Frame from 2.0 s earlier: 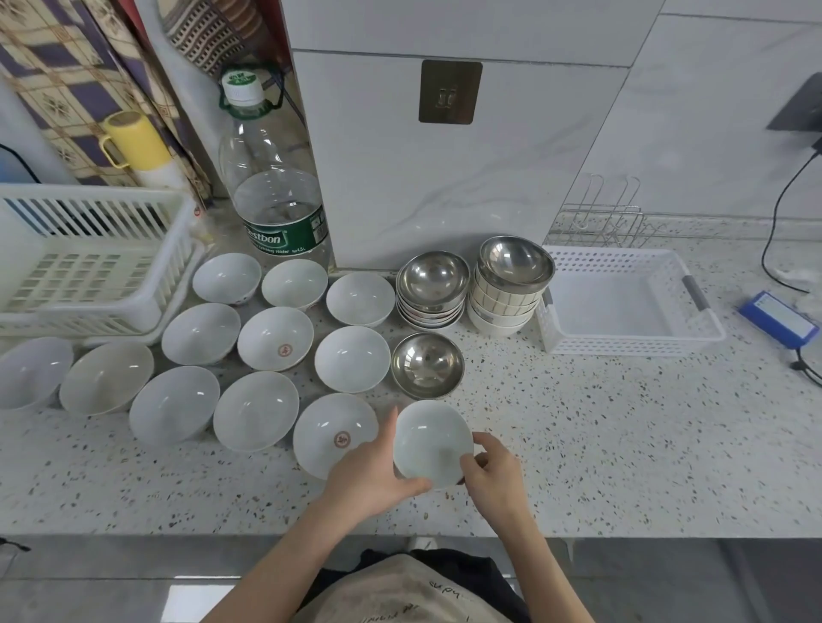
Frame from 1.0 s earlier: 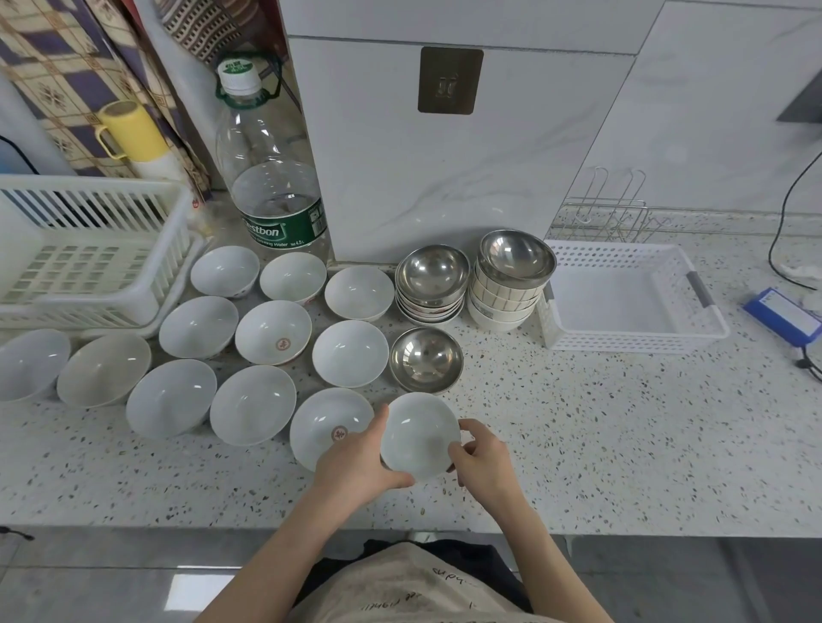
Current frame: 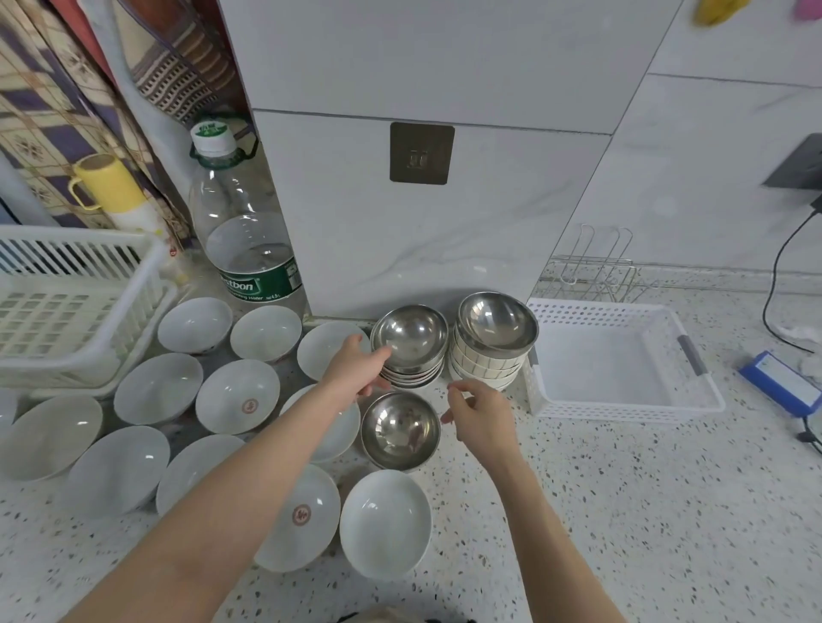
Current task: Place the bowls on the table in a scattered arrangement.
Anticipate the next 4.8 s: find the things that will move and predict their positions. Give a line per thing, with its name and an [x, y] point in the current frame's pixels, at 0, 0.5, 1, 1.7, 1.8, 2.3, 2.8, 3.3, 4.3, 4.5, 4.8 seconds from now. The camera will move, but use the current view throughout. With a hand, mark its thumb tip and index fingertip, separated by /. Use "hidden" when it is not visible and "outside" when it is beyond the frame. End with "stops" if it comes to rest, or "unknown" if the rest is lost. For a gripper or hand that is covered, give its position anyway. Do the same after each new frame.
stainless steel bowl: [411, 337] [410, 337] [323, 348] [292, 405] [289, 409] [336, 464] [457, 482] [482, 435] [477, 430] stops
large white ceramic bowl: hidden hidden [407, 341] [405, 342] [404, 346] [494, 473] [576, 520] [601, 466] [533, 489] [511, 515] [492, 530]
left hand: [390, 347]/[363, 332] [386, 353]/[370, 315] [308, 378]/[302, 359] [283, 429]/[282, 419] [280, 435]/[274, 425] [314, 495]/[307, 460] [431, 500]/[427, 458] [467, 454]/[447, 419] [450, 466]/[444, 461] [459, 496]/[449, 487] [446, 509]/[435, 486]
right hand: [454, 391]/[445, 384] [449, 388]/[441, 381] [431, 355]/[434, 371] [434, 363]/[437, 345] [435, 371]/[431, 347] [512, 529]/[509, 498] [591, 580]/[586, 545] [626, 508]/[614, 481] [568, 521]/[558, 484] [550, 540]/[537, 501] [532, 549]/[520, 511]

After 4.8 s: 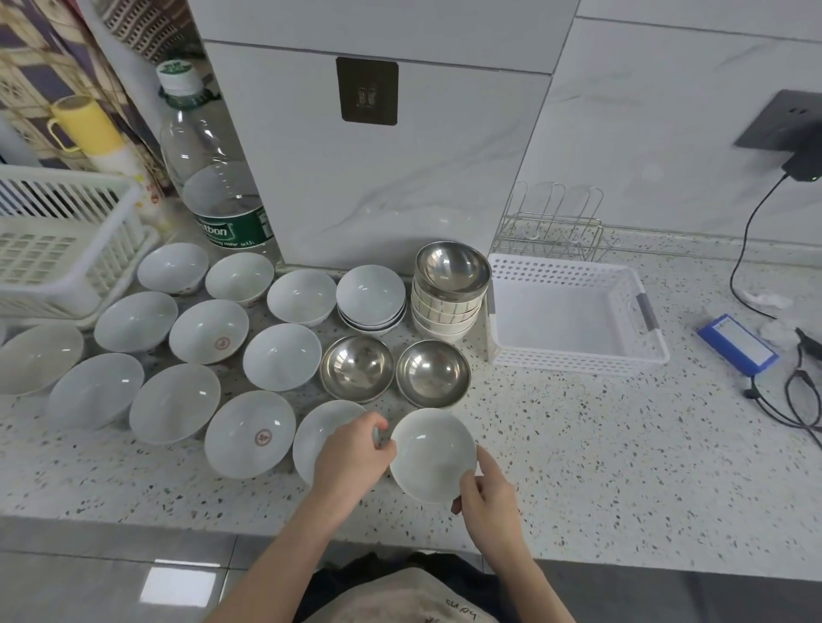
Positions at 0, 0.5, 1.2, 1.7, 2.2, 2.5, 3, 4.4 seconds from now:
white bowl with red pattern: [371, 294] [371, 294] [371, 294] [371, 294] [371, 294] [371, 294] [369, 295] [278, 301]
left hand: [391, 434]/[385, 416] [382, 430]/[371, 412] [382, 427]/[368, 405] [366, 411]/[363, 403] [341, 307]/[325, 303] [352, 305]/[345, 280] [345, 305]/[355, 283] [264, 327]/[266, 300]
right hand: [466, 471]/[461, 441] [457, 471]/[451, 445] [468, 403]/[470, 385] [467, 398]/[473, 384] [424, 360]/[419, 353] [418, 363]/[414, 357] [410, 354]/[411, 348] [393, 319]/[400, 321]

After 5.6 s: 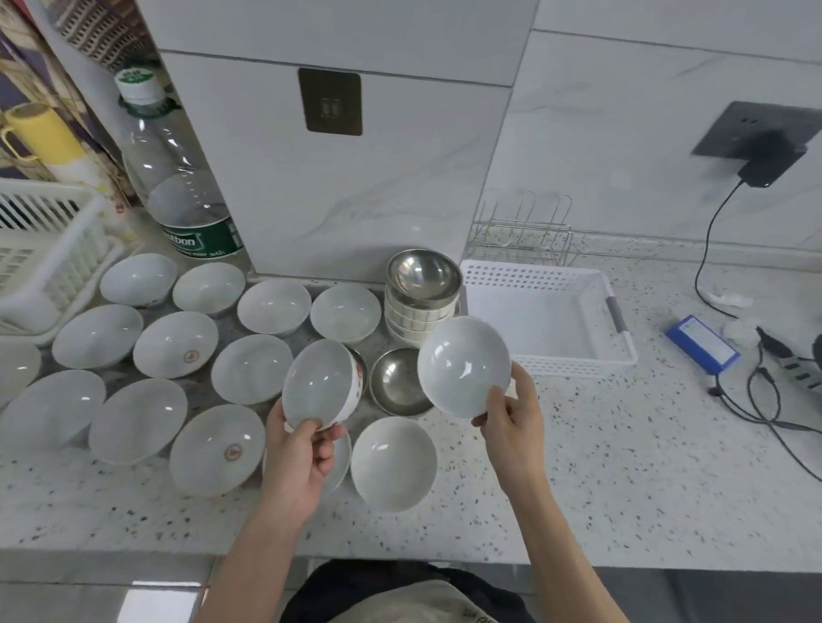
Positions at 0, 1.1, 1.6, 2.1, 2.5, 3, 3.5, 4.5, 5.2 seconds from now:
white bowl with red pattern: [322, 385] [397, 424] [415, 430] [478, 467] [490, 481] [491, 477] [490, 479] stops
small white ceramic bowl: [464, 366] [477, 397] stops
left hand: [319, 419]/[307, 387] [395, 464]/[372, 424] [405, 468]/[391, 417] [445, 493]/[449, 435] [479, 493]/[458, 446] [519, 520]/[469, 441] [516, 524]/[486, 444] [427, 398]/[420, 385] [405, 282]/[399, 281]
right hand: [494, 387]/[497, 359] [514, 409]/[500, 384] [506, 400]/[507, 390] [533, 444]/[510, 456] [525, 489]/[511, 479] [521, 487]/[508, 475] [516, 489]/[507, 474] [525, 412]/[522, 411] [487, 376]/[480, 376]

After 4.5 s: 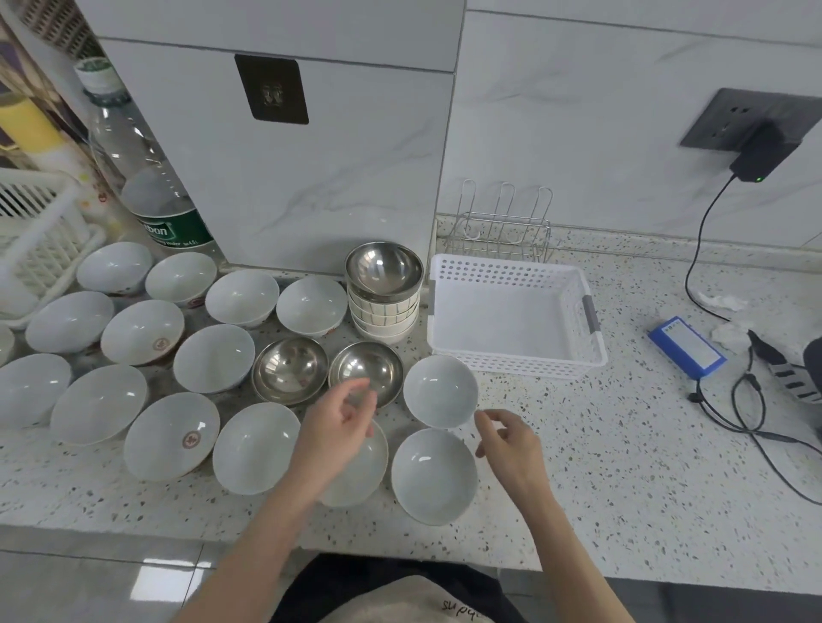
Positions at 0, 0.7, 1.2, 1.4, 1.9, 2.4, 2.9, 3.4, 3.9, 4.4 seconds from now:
stainless steel bowl: [384, 271] [377, 272] [311, 264] [276, 291] [256, 323] [319, 342] [418, 384] [436, 412] [451, 428] [516, 472]
cream bowl with striped outside: [383, 306] [383, 306] [383, 306] [385, 281] [394, 268] [516, 342] [530, 412] [519, 399] stops
left hand: [374, 393]/[371, 380] [364, 275]/[359, 274] [295, 288]/[297, 275] [264, 317]/[266, 304] [244, 345]/[246, 333] [300, 365]/[302, 348] [398, 408]/[395, 396] [420, 435]/[409, 415] [429, 450]/[420, 423] [484, 484]/[472, 444]
right hand: [477, 411]/[475, 410] [440, 373]/[432, 373] [414, 303]/[422, 306] [396, 289]/[408, 291] [418, 296]/[417, 275] [529, 386]/[529, 356] [557, 441]/[553, 404] [548, 423]/[541, 390] [546, 419]/[539, 388] [560, 444]/[541, 450]

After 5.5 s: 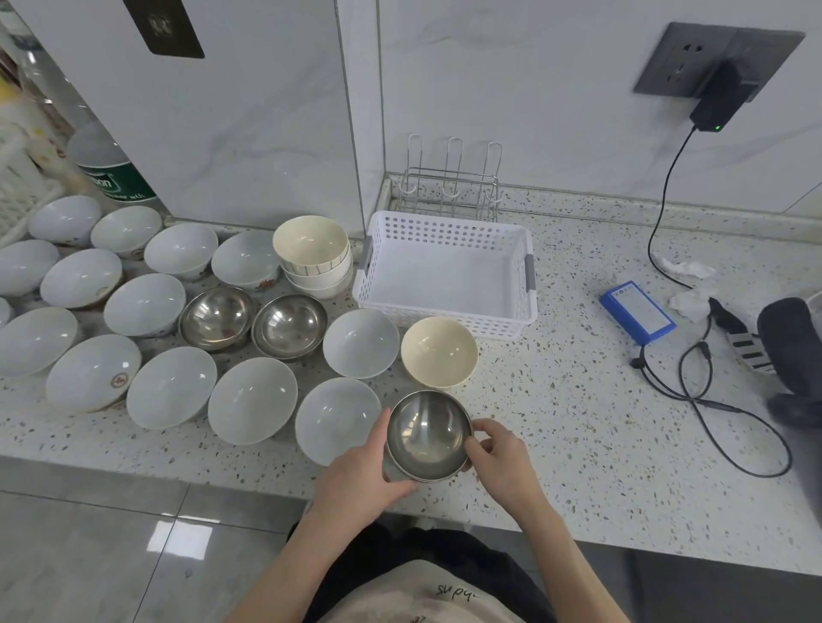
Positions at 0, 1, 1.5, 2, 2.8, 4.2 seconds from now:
cream bowl with striped outside: [311, 244] [311, 244] [311, 244] [314, 244] [213, 232] [366, 309]
off-white ceramic bowl: [319, 277] [319, 277] [319, 277] [319, 277] [308, 250] [557, 299]
left hand: [419, 477]/[388, 396] [361, 380]/[342, 344] [287, 248]/[271, 243] [290, 261]/[292, 238] [205, 260]/[204, 240] [365, 343]/[365, 327]
right hand: [466, 437]/[460, 426] [471, 377]/[481, 368] [374, 308]/[378, 303] [364, 313]/[366, 307] [314, 253]/[346, 249] [565, 346]/[590, 307]

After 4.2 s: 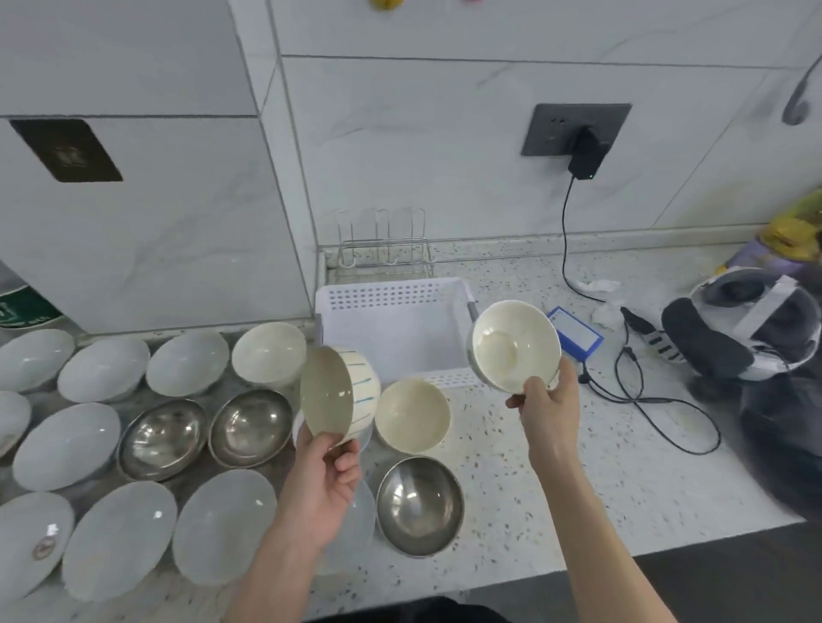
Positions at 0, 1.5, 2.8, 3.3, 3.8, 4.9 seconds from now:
cream bowl with striped outside: [338, 394] [425, 436] [521, 490] [513, 489] [512, 489] hidden
off-white ceramic bowl: [514, 347] [484, 406] stops
left hand: [345, 431]/[340, 414] [422, 478]/[414, 447] [543, 547]/[501, 461] [524, 543]/[468, 448] [527, 543]/[469, 449] outside
right hand: [530, 387]/[541, 347] [518, 426]/[511, 393] [550, 489]/[536, 486] [539, 490]/[526, 484] [531, 484]/[522, 477] outside

